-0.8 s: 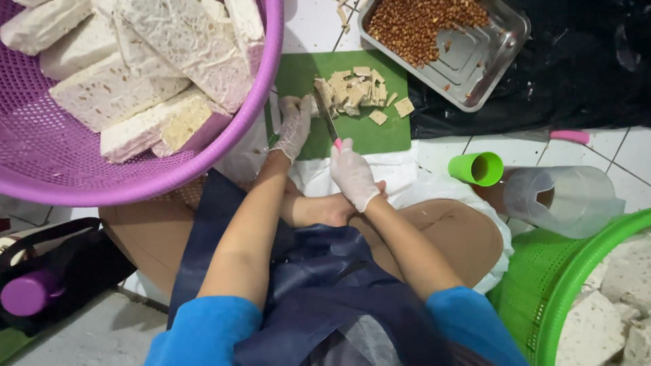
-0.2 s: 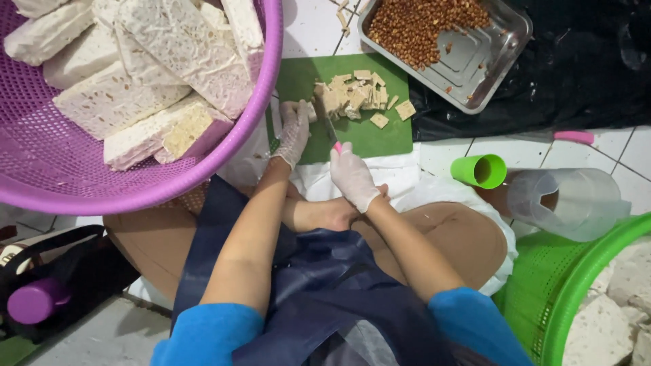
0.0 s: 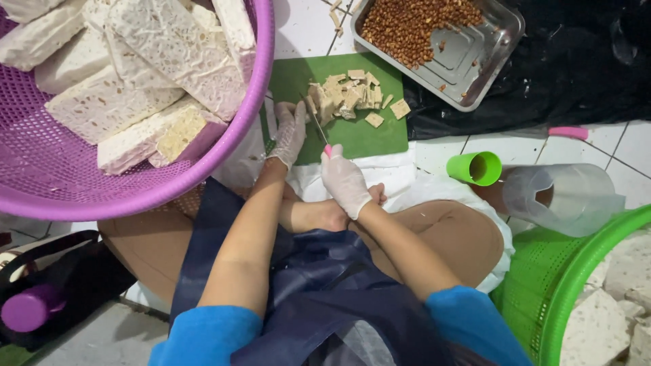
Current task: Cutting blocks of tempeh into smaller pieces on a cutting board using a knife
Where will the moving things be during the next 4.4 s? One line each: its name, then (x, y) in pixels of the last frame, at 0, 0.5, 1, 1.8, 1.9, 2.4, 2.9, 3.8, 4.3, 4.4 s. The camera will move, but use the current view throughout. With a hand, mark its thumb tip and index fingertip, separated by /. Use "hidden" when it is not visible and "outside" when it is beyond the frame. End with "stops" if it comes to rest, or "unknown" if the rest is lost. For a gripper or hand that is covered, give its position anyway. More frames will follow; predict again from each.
pink-handled knife: (319, 129) (321, 135) (332, 116) (319, 135) (320, 132) (331, 121) (335, 114) (339, 112) (339, 120) (348, 124)
small tempeh block: (303, 110) (304, 112) (304, 111) (300, 114) (300, 115) (301, 116) (300, 116) (302, 105) (297, 93) (292, 92)
left hand: (305, 103)/(300, 110) (310, 106)/(301, 111) (291, 101)/(294, 111) (306, 125)/(298, 104) (307, 122)/(299, 104) (310, 130)/(301, 109) (306, 124)/(303, 103) (310, 100)/(305, 96) (320, 105)/(307, 100) (306, 104)/(298, 94)
right hand: (323, 155)/(337, 149) (324, 153)/(334, 152) (338, 144)/(351, 139) (323, 154)/(334, 152) (326, 153)/(337, 151) (336, 144)/(347, 147) (340, 140)/(350, 142) (343, 139)/(353, 143) (344, 144)/(356, 150) (350, 148)/(362, 155)

